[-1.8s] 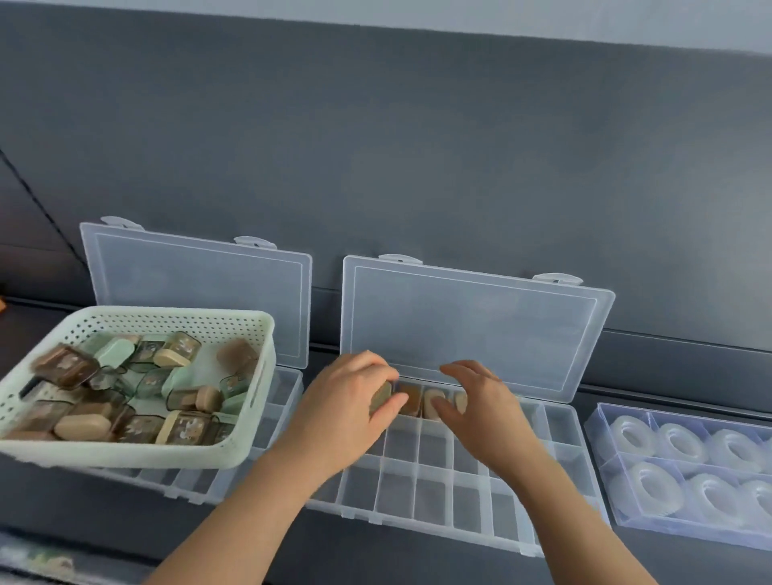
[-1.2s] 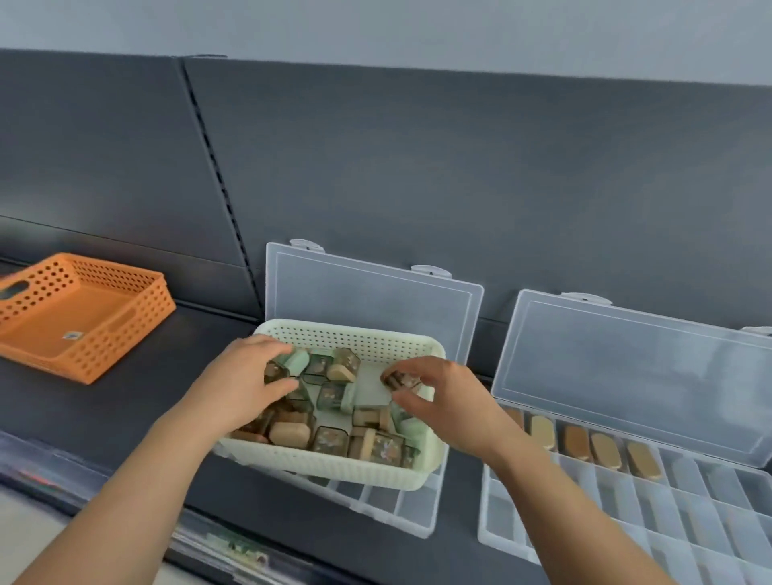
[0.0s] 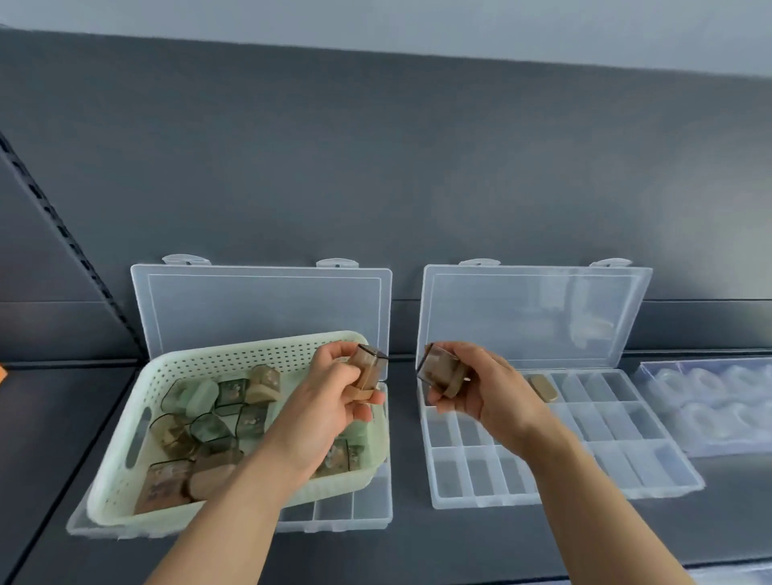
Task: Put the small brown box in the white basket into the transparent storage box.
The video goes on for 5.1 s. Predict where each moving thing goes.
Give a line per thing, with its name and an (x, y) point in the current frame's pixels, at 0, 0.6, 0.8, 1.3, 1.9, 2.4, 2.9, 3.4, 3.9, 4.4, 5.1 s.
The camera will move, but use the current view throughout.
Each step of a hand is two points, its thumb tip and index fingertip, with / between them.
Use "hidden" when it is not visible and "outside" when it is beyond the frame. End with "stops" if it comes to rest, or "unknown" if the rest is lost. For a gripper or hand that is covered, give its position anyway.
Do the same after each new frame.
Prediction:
small brown box: (365, 372) (575, 359) (586, 364) (575, 385) stops
small tan box: (442, 370) (632, 374) (641, 375) (627, 375) (600, 385) stops
small green box: hidden hidden hidden hidden hidden hidden hidden (214, 392) (134, 411) (231, 375) (583, 354)
small tan box: (215, 475) (215, 475) (215, 475) (215, 475) (215, 475) (215, 475) (215, 475) (215, 475) (217, 468) (319, 376) (674, 366)
left hand: (356, 367)/(368, 354) (583, 377)/(576, 348) (595, 375)/(579, 341) (598, 393)/(564, 380) (565, 387)/(545, 368) (555, 374)/(539, 354) (316, 394)/(310, 360) (223, 397)/(226, 358) (107, 407)/(148, 390) (228, 361)/(250, 332) (600, 362)/(579, 339)
right hand: (453, 351)/(426, 353) (633, 380)/(629, 360) (645, 382)/(637, 361) (633, 374)/(634, 364) (596, 387)/(586, 369) (587, 373)/(575, 355) (396, 380)/(385, 348) (278, 400)/(280, 372) (202, 484)/(210, 432) (345, 350)/(308, 346) (676, 346)/(660, 359)

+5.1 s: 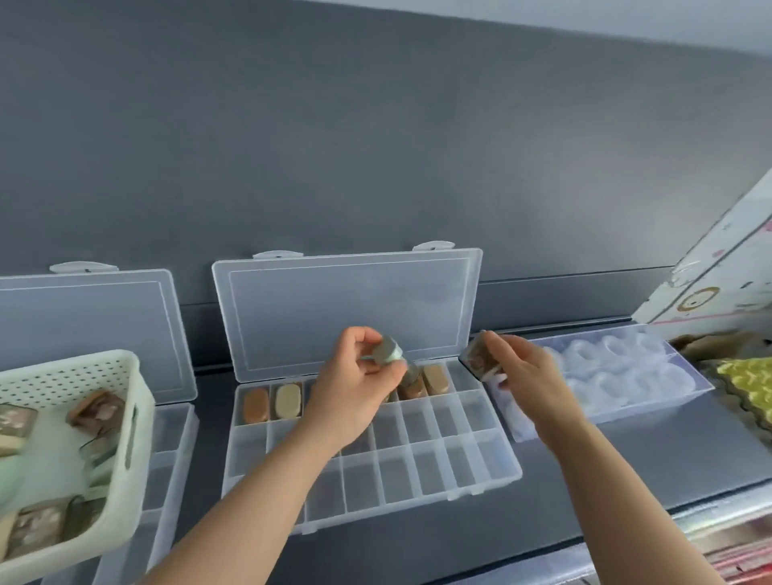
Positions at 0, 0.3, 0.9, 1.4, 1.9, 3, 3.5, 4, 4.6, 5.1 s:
small green box: (388, 353) (466, 360) (466, 374) stops
small tan box: (481, 357) (515, 353) (501, 367) (483, 403) hidden (483, 410) stops
small beige box: (36, 528) (36, 528) (36, 528) (36, 528) (36, 528) (28, 524) outside outside (215, 434) (257, 445)
small beige box: (12, 428) (12, 428) (12, 428) (12, 428) (12, 428) (12, 428) (6, 438) (13, 415) (297, 409) (310, 426)
left hand: (404, 361)/(387, 336) (482, 380)/(468, 344) (458, 378)/(447, 345) (443, 405)/(432, 377) (426, 417)/(416, 388) (16, 534)/(42, 488) outside outside (220, 451)/(208, 405) (271, 457)/(256, 415)
right hand: (488, 334)/(475, 348) (530, 337)/(522, 352) (519, 350)/(513, 346) (480, 394)/(479, 390) (472, 395)/(473, 386) (52, 441)/(53, 413) outside outside (285, 411)/(297, 395) (304, 433)/(314, 407)

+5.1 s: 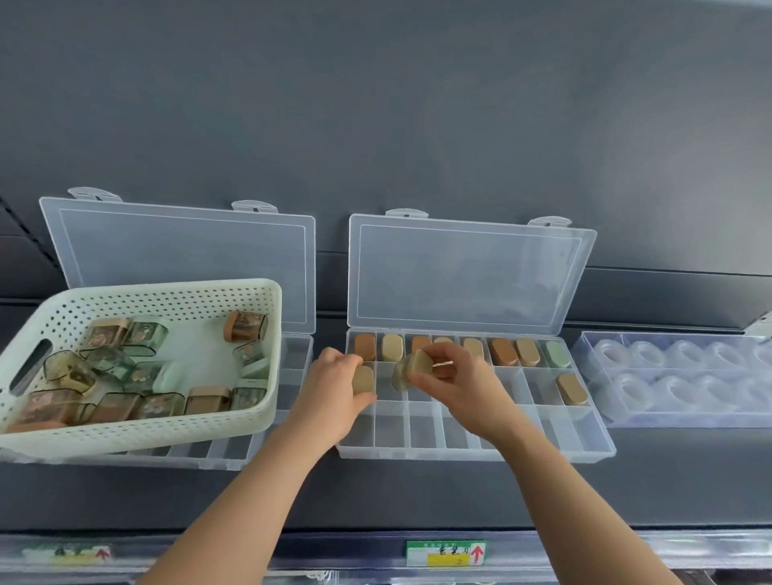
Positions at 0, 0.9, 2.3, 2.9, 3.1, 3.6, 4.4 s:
small beige box: (414, 369) (389, 383) stops
small green box: (109, 364) (109, 364) (29, 325) (319, 312) (405, 339) (422, 381) (421, 381)
small green box: (152, 378) (152, 378) (158, 343) (417, 333) (474, 345) (476, 368) (453, 380)
left hand: (376, 389)/(363, 354) (356, 372)/(346, 330) (50, 340)/(56, 298) (319, 304)/(337, 286) (421, 357)/(411, 326) (437, 385)/(426, 348) (412, 374)/(406, 349)
right hand: (412, 372)/(418, 353) (373, 362)/(377, 340) (147, 351)/(152, 321) (417, 345)/(416, 312) (475, 354)/(482, 324) (473, 377)/(485, 348) (430, 374)/(430, 343)

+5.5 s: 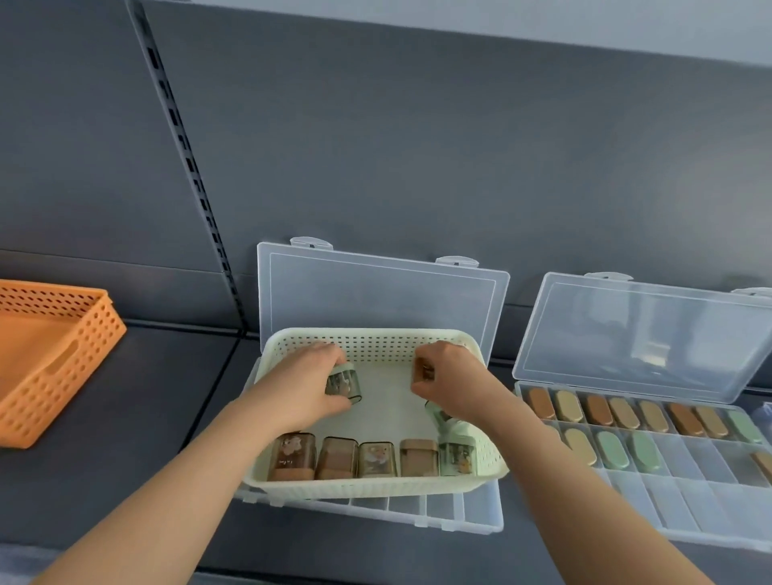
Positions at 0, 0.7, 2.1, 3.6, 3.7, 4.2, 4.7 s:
small green box: (343, 384) (390, 368) (680, 456) stops
small brown box: (423, 370) (465, 363) (739, 450) (706, 457) stops
small tan box: (301, 377) (301, 377) hidden (321, 376) (319, 376) (334, 395) (361, 373)
small green box: (442, 416) (442, 416) (442, 416) (442, 416) (442, 416) (444, 410) (431, 378)
left hand: (354, 397)/(346, 364) (420, 370)/(407, 353) (703, 471)/(675, 423) (332, 388)/(322, 368) (315, 388)/(316, 374) (352, 402)/(347, 367) (376, 381)/(360, 345)
right hand: (420, 381)/(424, 378) (465, 363)/(458, 341) (752, 471)/(746, 433) (455, 388)/(442, 353) (448, 392)/(433, 356) (448, 421)/(420, 379) (430, 366)/(419, 348)

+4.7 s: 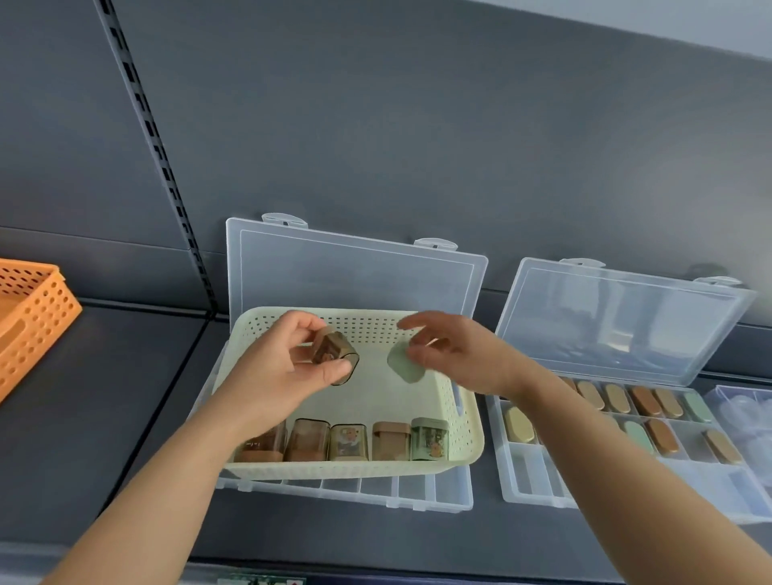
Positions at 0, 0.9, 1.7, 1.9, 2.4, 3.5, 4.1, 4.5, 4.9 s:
small tan box: (335, 355) (668, 427) (743, 466) (762, 466) (744, 481) (742, 490) stops
small green box: (408, 361) (729, 421) (699, 436) (692, 439) stops
small brown box: (309, 440) hidden hidden hidden hidden hidden (311, 446) (311, 453) (374, 378)
small tan box: (391, 441) (391, 441) (391, 441) hidden hidden hidden (389, 440) (397, 447) (458, 388)
left hand: (351, 364)/(335, 327) (697, 442)/(666, 404) (746, 485)/(759, 435) (746, 493)/(724, 438) (740, 505)/(707, 447) (458, 427)/(435, 390) (341, 419)/(335, 419) (341, 437)/(333, 434) (373, 352)/(362, 366)
right hand: (406, 349)/(396, 331) (722, 438)/(723, 407) (753, 461)/(736, 432) outside/(764, 441) (754, 493)/(755, 483) (533, 412)/(518, 387) (384, 423)/(396, 442) (383, 440)/(370, 425) (463, 372)/(444, 358)

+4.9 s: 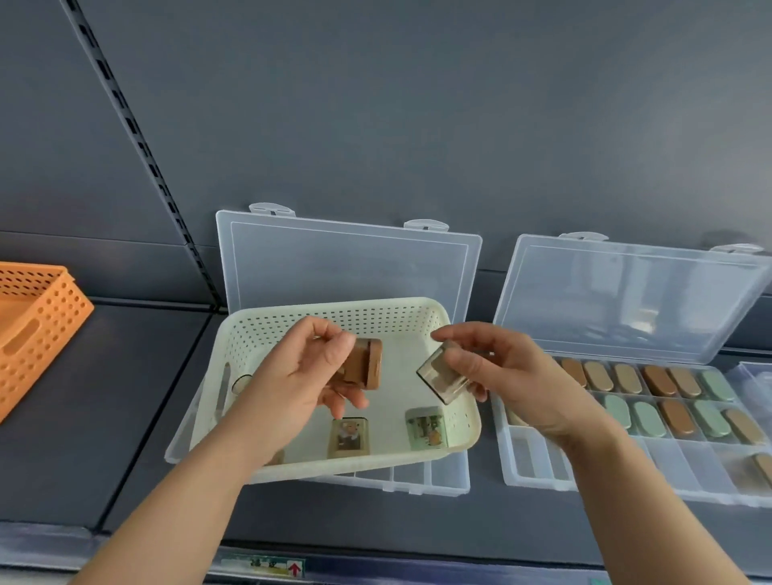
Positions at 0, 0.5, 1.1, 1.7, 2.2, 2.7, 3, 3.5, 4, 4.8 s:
small brown box: (357, 363) (556, 411) (531, 444) (527, 454) (527, 451) (527, 451) (527, 451) (527, 451) (527, 451) hidden
small tan box: (446, 372) (619, 397) (605, 434) (595, 445) (568, 451) (568, 451) (568, 451) (568, 451) hidden hidden
small beige box: (349, 437) (349, 437) (349, 437) (349, 437) (349, 437) (349, 437) (349, 437) (343, 437) (349, 383) (349, 383)
small green box: (426, 429) (426, 429) (426, 429) (426, 429) (426, 429) (426, 429) (426, 429) (426, 429) (425, 428) (335, 394)
left hand: (354, 337)/(347, 351) (603, 440)/(592, 391) (559, 462)/(556, 433) (548, 464)/(548, 425) (572, 457)/(563, 420) (360, 444)/(346, 408) (282, 461)/(258, 411) (265, 465)/(266, 410) (269, 465)/(270, 401) (259, 467)/(260, 397)
right hand: (449, 355)/(432, 341) (634, 400)/(613, 378) (621, 437)/(603, 409) (596, 452)/(600, 416) (563, 457)/(559, 420) (450, 425)/(434, 392) (359, 439)/(352, 409) (327, 432)/(328, 427) (401, 418)/(390, 387) (346, 380)/(358, 365)

